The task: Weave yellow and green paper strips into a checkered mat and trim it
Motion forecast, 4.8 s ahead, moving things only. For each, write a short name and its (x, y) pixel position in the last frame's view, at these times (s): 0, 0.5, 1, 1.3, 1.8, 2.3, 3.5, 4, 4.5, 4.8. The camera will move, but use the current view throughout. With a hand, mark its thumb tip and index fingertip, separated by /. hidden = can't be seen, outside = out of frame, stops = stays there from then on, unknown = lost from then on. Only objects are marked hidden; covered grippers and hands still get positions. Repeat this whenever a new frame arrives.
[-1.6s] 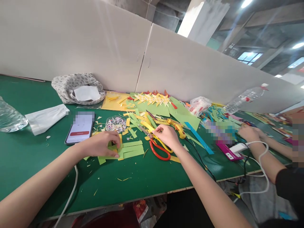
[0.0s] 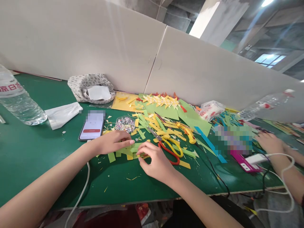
woven green and yellow paper mat: (130, 151) (129, 151) (129, 150) (128, 150) (131, 150) (137, 150) (136, 150) (137, 150) (140, 140) (141, 142)
long yellow paper strip: (141, 156) (141, 160) (138, 162) (138, 162) (139, 171) (141, 172) (137, 169) (138, 168) (140, 151) (142, 141)
left hand: (134, 142)/(131, 146) (129, 154)/(130, 146) (132, 139)/(131, 145) (126, 125)/(135, 133) (121, 142)/(130, 147) (133, 154)/(134, 151) unknown
right hand: (140, 157)/(136, 157) (139, 151)/(139, 147) (136, 156)/(134, 152) (138, 155)/(134, 153) (137, 159)/(136, 151) (144, 151)/(151, 148) (145, 155)/(139, 159) (145, 155)/(139, 159) (149, 150)/(146, 136) (148, 142)/(149, 131)

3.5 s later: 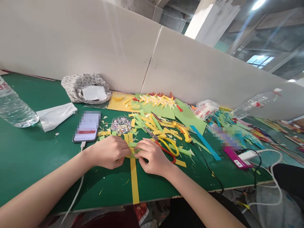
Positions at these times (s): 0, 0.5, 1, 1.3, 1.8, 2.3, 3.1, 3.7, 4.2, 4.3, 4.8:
woven green and yellow paper mat: (132, 150) (133, 150) (136, 140) (136, 142) (137, 150) (137, 152) (138, 151) (137, 151) (134, 151) stops
long yellow paper strip: (133, 169) (134, 169) (136, 151) (137, 141) (137, 155) (138, 152) (138, 142) stops
right hand: (141, 155)/(135, 160) (141, 156)/(135, 159) (145, 150)/(142, 137) (143, 142)/(145, 131) (141, 147)/(143, 143) (152, 148)/(147, 149) (144, 144)/(143, 145) (144, 148)/(149, 150) (137, 150)/(137, 148) (136, 154)/(133, 146) (141, 153)/(133, 147)

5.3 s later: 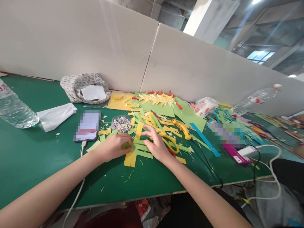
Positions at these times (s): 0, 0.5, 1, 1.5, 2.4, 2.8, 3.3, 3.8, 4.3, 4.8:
woven green and yellow paper mat: (135, 149) (135, 149) (135, 148) (136, 149) (136, 150) (137, 149) (137, 148) (137, 148) (137, 151) (139, 138)
long yellow paper strip: (136, 141) (135, 154) (134, 155) (134, 155) (137, 156) (138, 156) (139, 155) (137, 156) (138, 158) (141, 146)
left hand: (132, 148)/(131, 147) (131, 145)/(134, 141) (133, 140)/(138, 139) (132, 147)/(137, 146) (131, 141)/(132, 136) (134, 139)/(129, 136) (135, 138)/(129, 134) (136, 141)/(134, 139) (137, 144)/(134, 142) (134, 135)/(131, 135)
right hand: (146, 141)/(142, 127) (144, 148)/(136, 145) (140, 151)/(136, 153) (138, 142)/(143, 141) (136, 146)/(138, 141) (139, 140)/(138, 142) (140, 137)/(140, 139) (139, 138)/(139, 140) (138, 140)/(138, 137) (150, 128)/(154, 119)

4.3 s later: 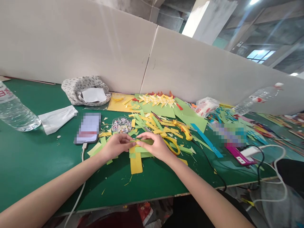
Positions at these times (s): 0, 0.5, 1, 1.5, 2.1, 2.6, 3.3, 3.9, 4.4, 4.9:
woven green and yellow paper mat: (138, 153) (139, 140) (143, 146) (139, 139) (140, 142) (140, 143) (136, 138) (133, 150) (136, 152) (134, 150)
long yellow paper strip: (139, 160) (141, 148) (146, 153) (142, 145) (144, 149) (143, 151) (140, 142) (137, 154) (141, 156) (140, 154)
left hand: (137, 146)/(134, 144) (134, 136)/(131, 137) (139, 144)/(134, 145) (137, 142)/(132, 137) (140, 146)/(138, 142) (140, 152)/(141, 143) (139, 144)/(138, 139) (136, 149)/(125, 152) (135, 147)/(131, 143) (136, 138)/(136, 136)
right hand: (139, 141)/(138, 139) (150, 129)/(154, 121) (143, 141)/(146, 126) (149, 132)/(154, 123) (143, 142)/(146, 127) (142, 141)/(146, 127) (140, 144)/(144, 126) (141, 150)/(141, 136) (161, 130)/(157, 126) (141, 139)/(138, 131)

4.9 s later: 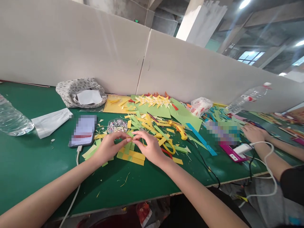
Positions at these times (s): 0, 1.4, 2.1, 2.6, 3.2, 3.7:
woven green and yellow paper mat: (129, 151) (131, 152) (131, 152) (130, 146) (145, 128) (145, 129)
left hand: (130, 139)/(131, 137) (123, 152)/(122, 149) (117, 136)/(118, 136) (117, 137)/(118, 139) (125, 142)/(125, 139) (110, 134)/(121, 132)
right hand: (136, 140)/(133, 132) (135, 157)/(131, 152) (130, 162)/(128, 151) (135, 154)/(127, 151) (152, 131)/(152, 125) (152, 133)/(149, 126)

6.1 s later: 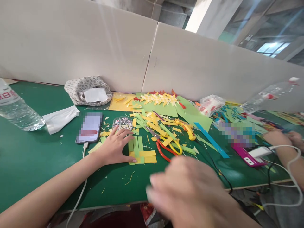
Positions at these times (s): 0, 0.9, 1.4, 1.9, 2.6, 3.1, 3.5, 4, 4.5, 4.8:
long yellow paper strip: (145, 154) (134, 155) (133, 156) (144, 156) (146, 157) hidden hidden hidden (147, 159) (148, 157)
left hand: (135, 160)/(135, 139) (135, 161)/(129, 141) (134, 160)/(129, 141) (136, 162)/(130, 151) (134, 159)/(134, 155) (133, 159)/(133, 157) (129, 162)/(134, 159) (132, 166)/(138, 162) (130, 165)/(141, 163) (129, 165)/(141, 163)

